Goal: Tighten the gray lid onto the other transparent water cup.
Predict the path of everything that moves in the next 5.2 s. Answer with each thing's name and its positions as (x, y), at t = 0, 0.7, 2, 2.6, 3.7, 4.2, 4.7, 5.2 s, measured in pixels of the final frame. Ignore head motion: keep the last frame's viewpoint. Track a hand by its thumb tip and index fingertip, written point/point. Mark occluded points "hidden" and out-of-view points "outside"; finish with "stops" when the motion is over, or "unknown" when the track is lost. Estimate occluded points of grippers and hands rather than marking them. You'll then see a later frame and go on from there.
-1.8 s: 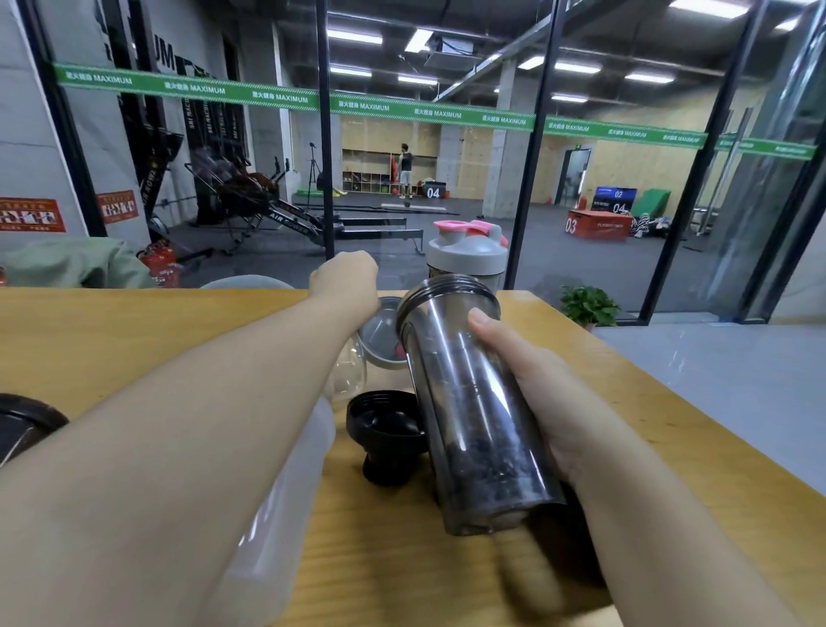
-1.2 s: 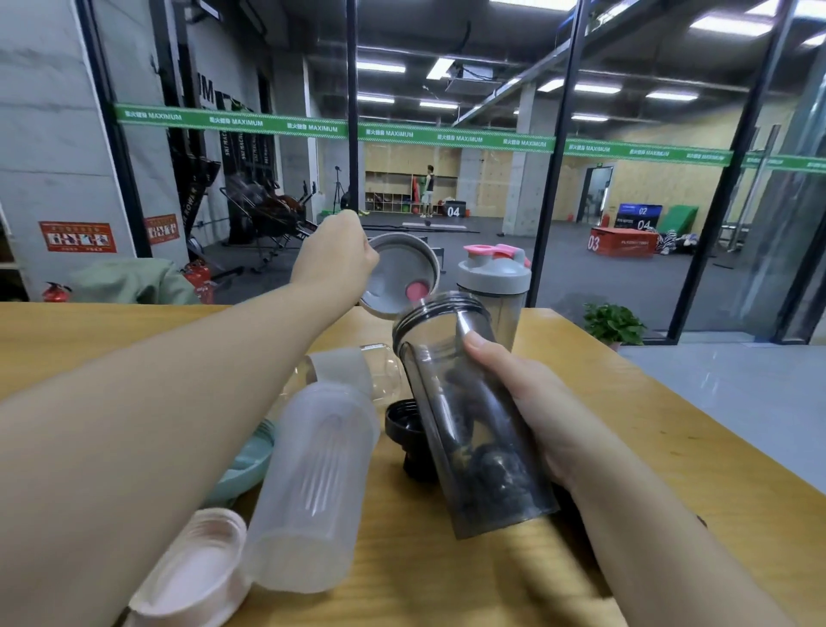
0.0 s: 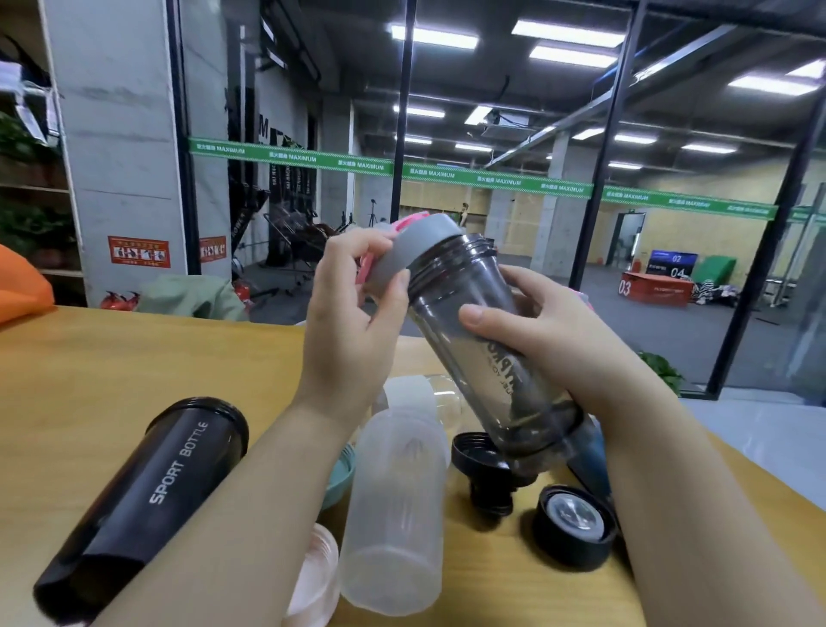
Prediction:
smoky transparent shaker cup: (497, 356) (487, 368) (475, 348) (486, 364) (456, 322) (457, 320) (450, 321) (451, 326)
gray lid with pink cap: (410, 248) (396, 319) (391, 313) (401, 318) (344, 315) (342, 302) (338, 316) (344, 322)
left hand: (402, 271)/(398, 243) (429, 315)/(398, 264) (431, 328)/(395, 234) (438, 379)/(408, 239) (380, 296)/(361, 275) (379, 292)/(341, 235) (374, 285)/(361, 286) (381, 288)/(373, 301)
right hand: (457, 316)/(466, 283) (446, 393)/(439, 287) (432, 397)/(425, 270) (437, 400)/(434, 287) (532, 337)/(510, 287) (527, 306)/(500, 307) (507, 345)/(511, 279) (522, 297)/(505, 315)

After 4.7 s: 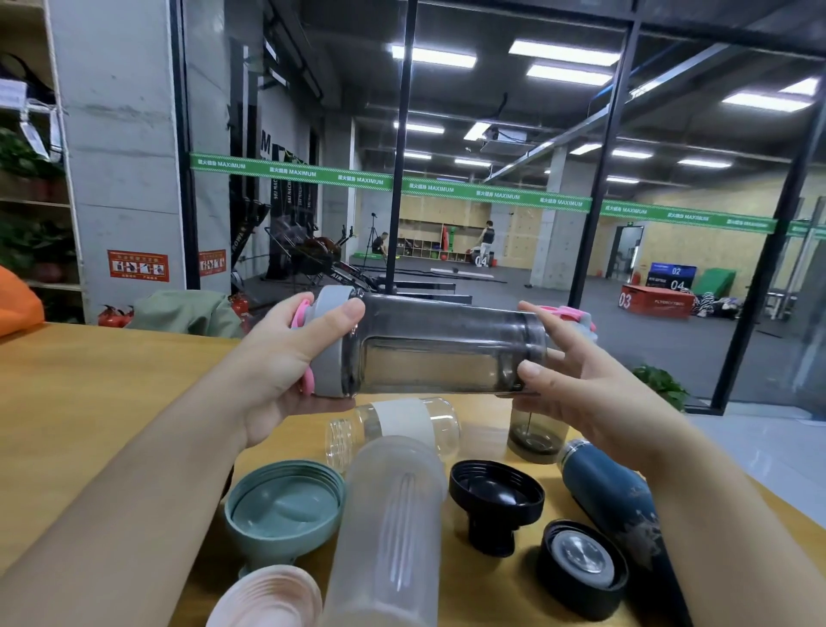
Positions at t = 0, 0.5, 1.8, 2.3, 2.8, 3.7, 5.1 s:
smoky transparent shaker cup: (447, 346) (448, 351) (462, 346) (456, 332) (454, 340) (451, 334) (455, 348)
gray lid with pink cap: (328, 341) (334, 347) (345, 341) (337, 330) (338, 338) (333, 331) (337, 354)
left hand: (365, 310)/(354, 308) (373, 312)/(366, 324) (378, 320)/(357, 291) (371, 297)/(358, 288) (367, 304)/(377, 306) (362, 295)/(356, 283) (369, 308)/(380, 332)
right hand: (508, 374)/(511, 301) (523, 322)/(505, 339) (550, 304)/(548, 347) (533, 298)/(519, 278) (536, 318)/(516, 298) (513, 304)/(509, 297) (523, 331)/(517, 275)

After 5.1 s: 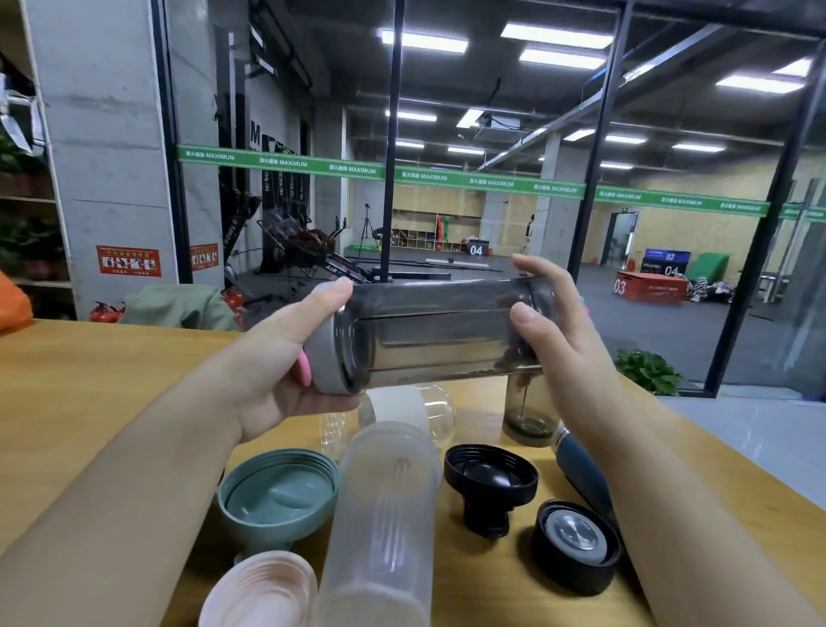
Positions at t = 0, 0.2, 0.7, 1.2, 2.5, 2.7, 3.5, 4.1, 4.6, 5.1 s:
smoky transparent shaker cup: (445, 331) (447, 333) (454, 333) (454, 330) (454, 330) (447, 331) (459, 322) (466, 334) (433, 366) (450, 363)
gray lid with pink cap: (327, 340) (330, 340) (340, 330) (341, 320) (340, 314) (334, 315) (345, 319) (352, 326) (330, 325) (382, 313)
left hand: (357, 292)/(370, 318) (359, 295)/(372, 317) (377, 301)/(354, 282) (372, 297)/(338, 256) (384, 311)/(335, 246) (374, 301)/(321, 243) (378, 301)/(371, 299) (395, 303)/(376, 301) (367, 295)/(365, 305) (311, 247)/(343, 266)
right hand: (512, 311)/(506, 256) (518, 307)/(507, 275) (516, 295)/(508, 325) (510, 297)/(492, 340) (518, 299)/(500, 343) (513, 300)/(483, 340) (542, 287)/(520, 303) (525, 301)/(507, 352) (444, 361)/(467, 283) (416, 397)/(440, 307)

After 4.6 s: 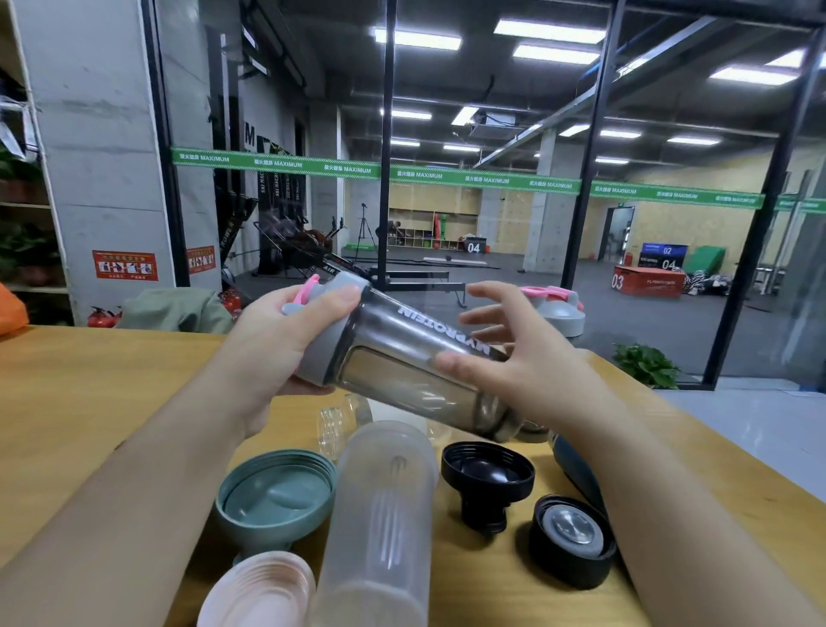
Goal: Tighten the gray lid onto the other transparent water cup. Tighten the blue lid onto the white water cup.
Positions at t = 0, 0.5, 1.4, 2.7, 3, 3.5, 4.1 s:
smoky transparent shaker cup: (426, 365) (439, 361) (425, 326) (442, 353) (440, 352) (431, 363) (431, 363)
gray lid with pink cap: (323, 326) (374, 313) (416, 258) (449, 302) stops
frosted white shaker cup: (377, 525) (377, 525) (377, 525) (377, 525) (377, 525) (377, 525) (372, 541)
left hand: (359, 295)/(359, 305) (303, 249)/(336, 266) (344, 420)/(358, 381) (341, 427)/(366, 387) (345, 425)/(363, 397) (326, 432)/(332, 386) (278, 452)/(291, 454)
right hand: (436, 360)/(459, 281) (411, 396)/(434, 306) (404, 325)/(449, 282) (420, 351)/(474, 344) (422, 350)/(480, 351) (371, 401)/(428, 360) (354, 434)/(370, 460)

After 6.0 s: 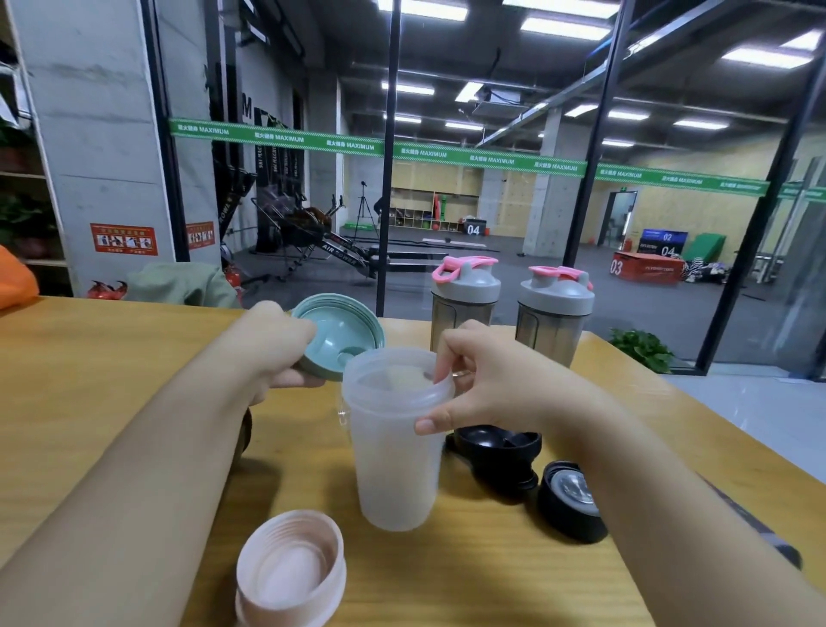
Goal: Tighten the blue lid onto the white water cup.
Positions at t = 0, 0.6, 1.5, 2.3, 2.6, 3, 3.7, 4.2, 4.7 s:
frosted white shaker cup: (396, 437) (382, 431) (446, 347) (462, 341) (475, 352) (485, 358) (443, 307) (454, 315) (449, 309)
blue-green shaker lid: (336, 336) (315, 289) (364, 281) (399, 330) (416, 327) (425, 320) (357, 298) stops
left hand: (307, 340)/(313, 339) (311, 324)/(303, 285) (372, 252)/(345, 248) (428, 304)/(382, 270) (441, 353)/(393, 254) (440, 360)/(408, 233) (391, 284)/(343, 239) (400, 295)/(352, 235) (384, 279)/(352, 246)
right hand: (410, 430)/(436, 380) (394, 449)/(402, 356) (415, 365)/(437, 295) (444, 395)/(441, 291) (444, 397)/(438, 295) (448, 386)/(443, 296) (492, 349)/(486, 276) (509, 283)/(477, 336) (504, 343)/(484, 281)

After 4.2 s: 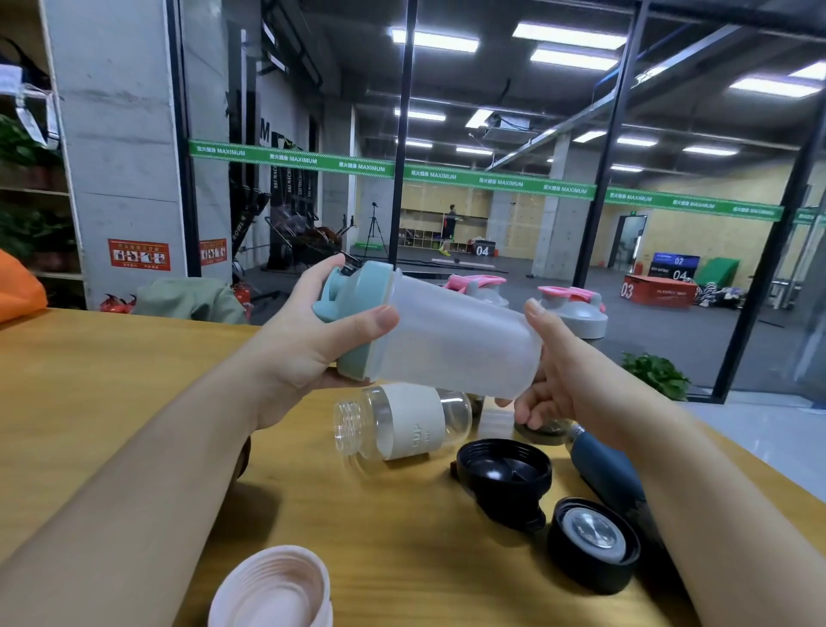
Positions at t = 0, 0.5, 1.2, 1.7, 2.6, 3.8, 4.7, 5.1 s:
frosted white shaker cup: (458, 336) (452, 329) (467, 390) (475, 421) (481, 423) (481, 428) stops
blue-green shaker lid: (357, 317) (352, 315) (358, 384) (361, 411) (370, 409) stops
left hand: (400, 313)/(353, 250) (383, 296)/(353, 262) (408, 368)/(357, 336) (399, 413)/(366, 348) (408, 417)/(371, 342) (402, 411)/(368, 348) (396, 431)/(370, 344) (390, 435)/(371, 340)
right hand: (517, 303)/(483, 358) (510, 366)/(490, 301) (512, 381)/(491, 351) (543, 444)/(508, 401) (556, 406)/(509, 444) (536, 430)/(501, 455) (543, 462)/(510, 399) (548, 469)/(507, 419)

